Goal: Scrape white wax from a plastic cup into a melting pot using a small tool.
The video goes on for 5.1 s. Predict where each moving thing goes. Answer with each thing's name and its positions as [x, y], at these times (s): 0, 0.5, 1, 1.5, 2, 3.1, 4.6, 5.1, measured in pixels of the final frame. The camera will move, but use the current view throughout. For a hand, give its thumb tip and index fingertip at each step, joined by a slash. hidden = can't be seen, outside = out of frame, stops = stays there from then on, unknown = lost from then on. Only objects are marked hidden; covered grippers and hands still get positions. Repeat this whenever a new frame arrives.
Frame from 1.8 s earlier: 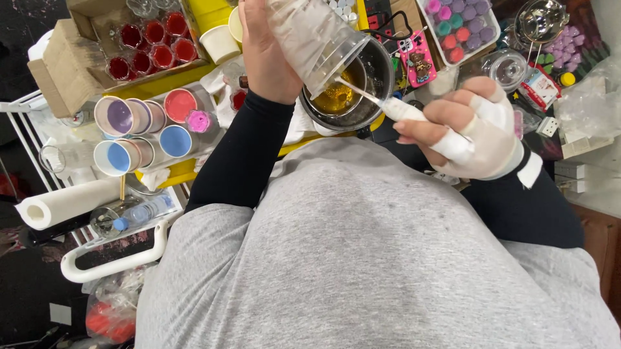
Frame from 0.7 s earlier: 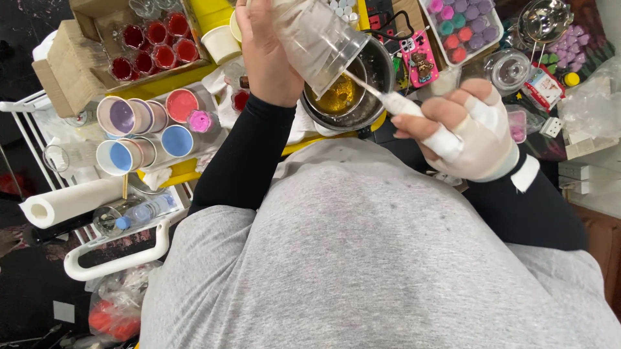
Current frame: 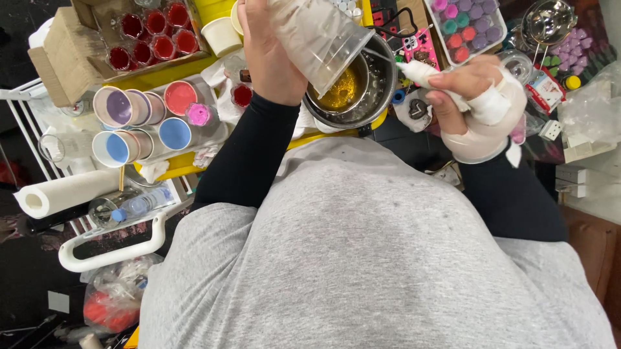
clear plastic cup of white wax: [318, 39] [311, 30] [315, 31] [306, 32] [312, 35] [304, 35] [353, 47] [348, 43]
small metal tool with white wrapped handle: [408, 69] [391, 86] [387, 96] [407, 84] [392, 84] [396, 83] [394, 71] [407, 82]
left hand: [285, 17]/outside [231, 17]/outside [242, 17]/outside [228, 19]/outside [261, 26]/outside [219, 32]/outside [325, 13]/[328, 18] [309, 30]/[315, 23]
right hand: [422, 91]/[434, 84] [415, 98]/[415, 93] [417, 93]/[408, 96] [439, 94]/[436, 92] [408, 96]/[411, 95] [430, 80]/[423, 79] [416, 65]/[418, 60] [434, 79]/[438, 78]

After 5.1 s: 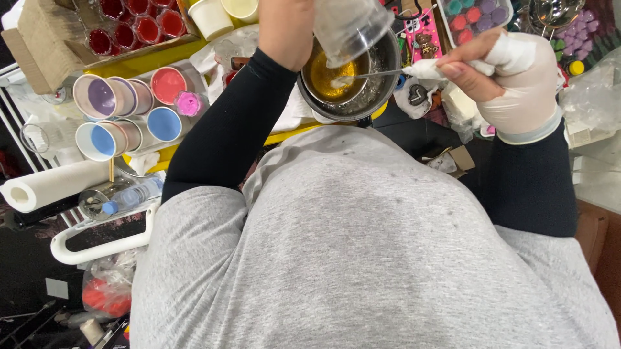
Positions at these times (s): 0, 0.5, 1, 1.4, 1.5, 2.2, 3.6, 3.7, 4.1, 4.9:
clear plastic cup of white wax: [349, 24] [285, 23] [270, 29] [264, 30] [264, 30] [270, 30] [273, 31] [271, 32] [273, 33] [276, 32]
small metal tool with white wrapped handle: [413, 70] [374, 75] [380, 62] [392, 50] [393, 49] [398, 69] [403, 56] [404, 49] [405, 34] [400, 55]
left hand: [308, 9]/[315, 1] outside [186, 4]/outside [183, 9]/outside [182, 10]/outside [189, 9]/outside [194, 10]/outside [193, 11]/outside [191, 11]/outside [195, 7]/outside
right hand: [443, 67]/[447, 66] [387, 68]/[387, 65] [390, 47]/[395, 45] [408, 34]/[414, 27] [411, 38]/[418, 26] [426, 90]/[413, 84] [428, 56]/[430, 51] [430, 41]/[433, 38] [428, 18]/[438, 25] [432, 59]/[425, 52]

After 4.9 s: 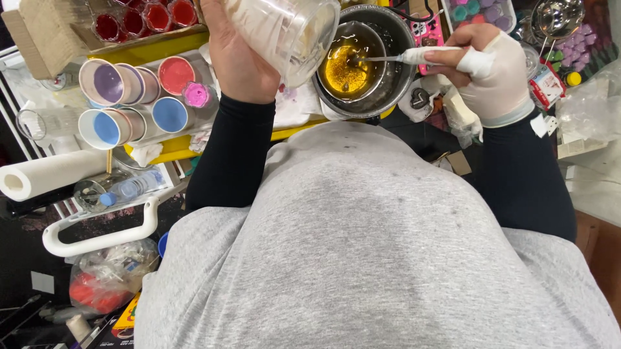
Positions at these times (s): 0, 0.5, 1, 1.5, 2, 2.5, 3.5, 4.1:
clear plastic cup of white wax: [284, 29] [284, 31] [282, 28] [287, 32] [283, 32] [284, 30] [292, 24] [339, 17]
small metal tool with white wrapped handle: [408, 57] [419, 49] [417, 53] [397, 52] [400, 54] [431, 41] [413, 64] [419, 36]
left hand: [204, 1]/outside outside [203, 3]/outside [208, 3]/outside [204, 1]/outside outside outside [288, 7]/outside
right hand: [440, 63]/[433, 55] [442, 59]/[450, 45] [435, 47]/[437, 54] [413, 46]/[418, 46] [422, 32]/[426, 27] [460, 10]/[460, 9] [437, 68]/[446, 66] [463, 19]/[463, 29]

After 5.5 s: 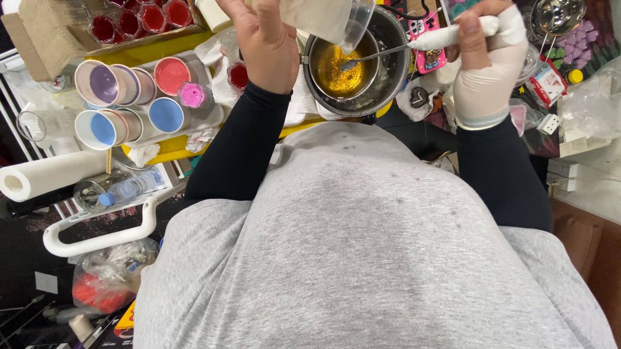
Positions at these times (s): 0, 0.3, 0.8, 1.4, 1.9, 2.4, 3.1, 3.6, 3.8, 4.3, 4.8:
clear plastic cup of white wax: [325, 14] [318, 12] [332, 20] [343, 24] [343, 23] [320, 14] [317, 17] stops
small metal tool with white wrapped handle: [419, 43] [417, 35] [416, 39] [413, 31] [414, 35] [439, 41] [427, 49] [431, 41] [422, 59] [426, 51] [417, 68]
left hand: outside outside outside outside/[302, 10] outside/[310, 1] outside outside outside [234, 5]/outside [224, 15]/outside [226, 10]/outside
right hand: [468, 19]/[463, 29] [466, 9]/[462, 20] [462, 19]/[460, 24] [452, 16]/[448, 23] [454, 18]/[453, 26] [498, 32]/[496, 31] [485, 53]/[483, 46] [479, 63]/[480, 53] [470, 74]/[474, 61] [469, 75]/[475, 63] [459, 83]/[463, 75]

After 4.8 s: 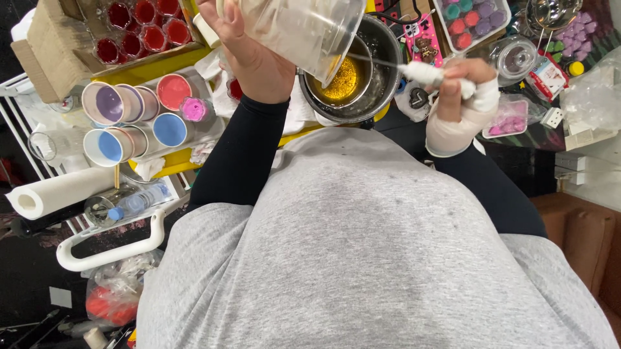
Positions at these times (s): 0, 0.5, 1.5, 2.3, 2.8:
small metal tool with white wrapped handle: [408, 70] [419, 65] [416, 53] [400, 85] [401, 75]
left hand: [220, 25]/outside [222, 13]/outside [221, 10]/outside [231, 10]/outside [221, 13]/outside
right hand: [449, 82]/[453, 75] [463, 86]/[467, 71] [461, 72]/[463, 59] [442, 75]/[436, 82] [440, 81]/[442, 85]

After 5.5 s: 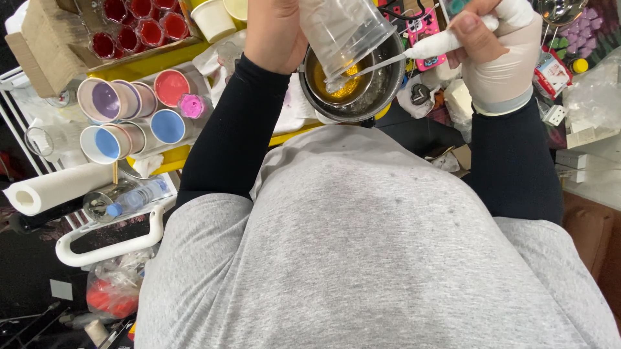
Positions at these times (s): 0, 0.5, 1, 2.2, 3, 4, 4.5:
small metal tool with white wrapped handle: [415, 51] [414, 51] [416, 54] [400, 66] [381, 70] [378, 50] [354, 66]
right hand: [466, 22]/[462, 32] [467, 21]/[460, 31] [465, 54]/[465, 61] [424, 86]/[435, 84] [421, 59]/[409, 65] [412, 49]/[403, 50] [371, 78]/[371, 70]

